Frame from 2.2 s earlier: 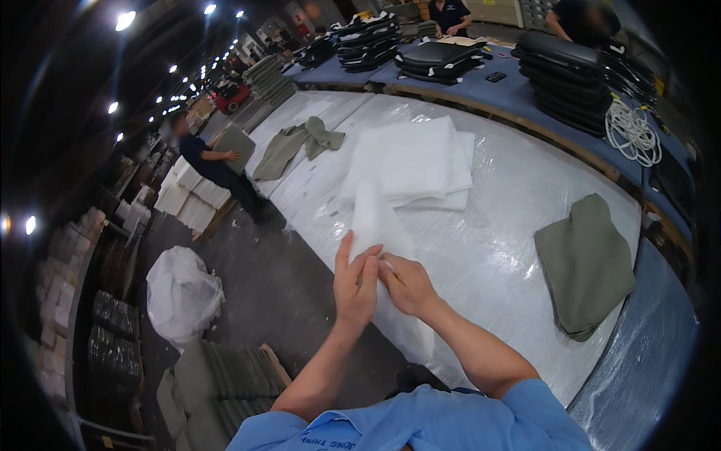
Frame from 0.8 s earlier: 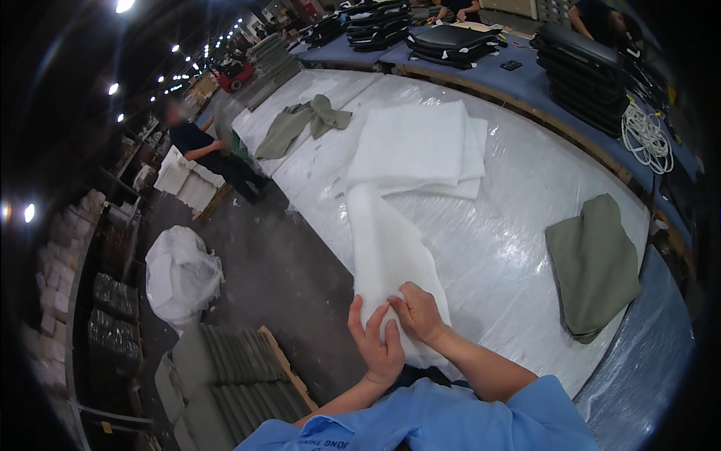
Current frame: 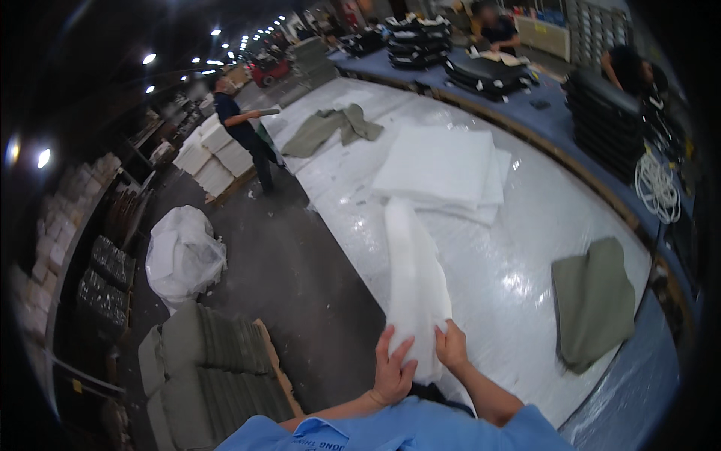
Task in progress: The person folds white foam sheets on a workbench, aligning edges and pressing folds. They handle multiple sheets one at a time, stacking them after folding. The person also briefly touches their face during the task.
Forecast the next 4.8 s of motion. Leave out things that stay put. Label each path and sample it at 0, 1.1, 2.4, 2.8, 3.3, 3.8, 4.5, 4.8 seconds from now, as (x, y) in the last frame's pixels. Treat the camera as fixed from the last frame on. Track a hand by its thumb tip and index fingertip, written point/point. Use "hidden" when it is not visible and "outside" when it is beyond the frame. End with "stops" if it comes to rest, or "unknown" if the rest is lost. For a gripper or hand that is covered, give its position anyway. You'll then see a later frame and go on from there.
foam pad wrapped in white batting: (417, 288) (420, 287) (456, 262) (462, 243) (457, 251) (463, 252) (430, 261) (445, 266)
left hand: (412, 359)/(411, 339) (405, 340)/(401, 317) (466, 313)/(477, 272) (470, 302)/(486, 283) (484, 288)/(477, 285) (482, 322)/(479, 271) (454, 336)/(443, 283) (457, 329)/(455, 282)
right hand: (433, 332)/(435, 325) (445, 283)/(448, 280) (484, 303)/(478, 293) (488, 306)/(494, 294) (484, 297)/(478, 308) (484, 293)/(472, 307) (461, 299)/(457, 299) (476, 308)/(476, 306)

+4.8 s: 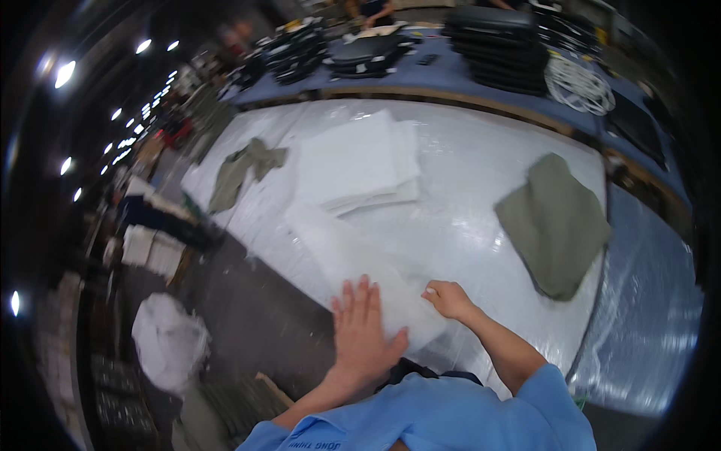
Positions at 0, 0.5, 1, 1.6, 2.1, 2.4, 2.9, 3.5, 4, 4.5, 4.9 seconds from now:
foam pad wrapped in white batting: (366, 273) (391, 315) (408, 311) (406, 303) (393, 291) (359, 279) (360, 268) (359, 275) (357, 293) (345, 289) (347, 293)
small white batting scrap: hidden (479, 404) (577, 429) hidden hidden hidden hidden hidden hidden hidden hidden
left hand: (397, 331)/(371, 291) (395, 313)/(388, 311) (395, 297)/(388, 298) (378, 308)/(374, 305) (400, 308)/(396, 307) (418, 307)/(405, 308) (314, 226)/(298, 204) (320, 217)/(321, 213) (315, 242)/(306, 218) (314, 248)/(311, 226) (310, 250)/(305, 224)
right hand: (421, 293)/(423, 290) (516, 375)/(511, 375) (586, 430)/(586, 432) (535, 407)/(540, 402) (562, 405)/(572, 401) (510, 374)/(537, 343) (423, 348)/(455, 316) (312, 207)/(333, 212) (323, 223)/(329, 239) (340, 235)/(349, 253) (346, 251)/(356, 264)

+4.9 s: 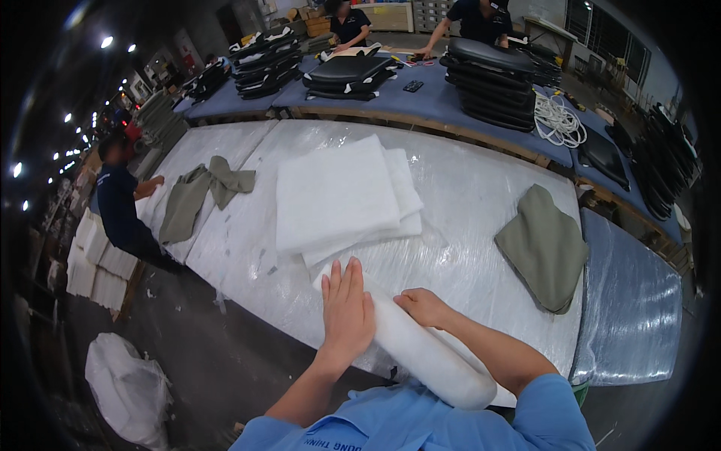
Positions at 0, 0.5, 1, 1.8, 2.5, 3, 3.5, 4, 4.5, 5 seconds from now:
left hand: (366, 297)/(354, 265) (363, 295)/(352, 261) (365, 291)/(354, 259) (353, 307)/(340, 275) (354, 306)/(342, 274) (388, 315)/(386, 313) (391, 313)/(388, 310) (424, 341)/(432, 310) stops
right hand: (392, 292)/(398, 306) (386, 287)/(394, 303) (387, 289)/(387, 307) (387, 298)/(393, 308) (364, 292)/(373, 296) (396, 328)/(404, 341) (413, 336)/(418, 345) (428, 327)/(429, 335) (448, 340)/(449, 346) (436, 343)/(439, 348)

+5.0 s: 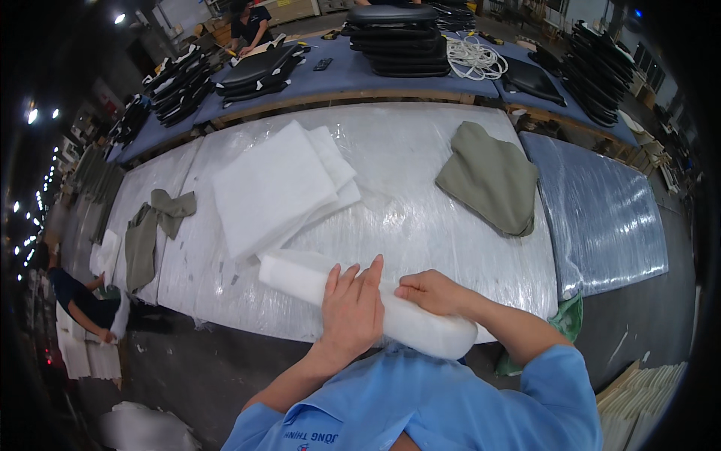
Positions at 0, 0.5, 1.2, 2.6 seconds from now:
foam pad wrapped in white batting: (370, 304) (371, 299) (383, 298) (379, 290)
left hand: (375, 296)/(376, 260) (372, 292)/(376, 258) (372, 288)/(378, 255) (448, 309)/(448, 261)
right hand: (397, 294)/(405, 299) (414, 306)/(425, 309) (434, 286)/(436, 284) (441, 317)/(450, 313)

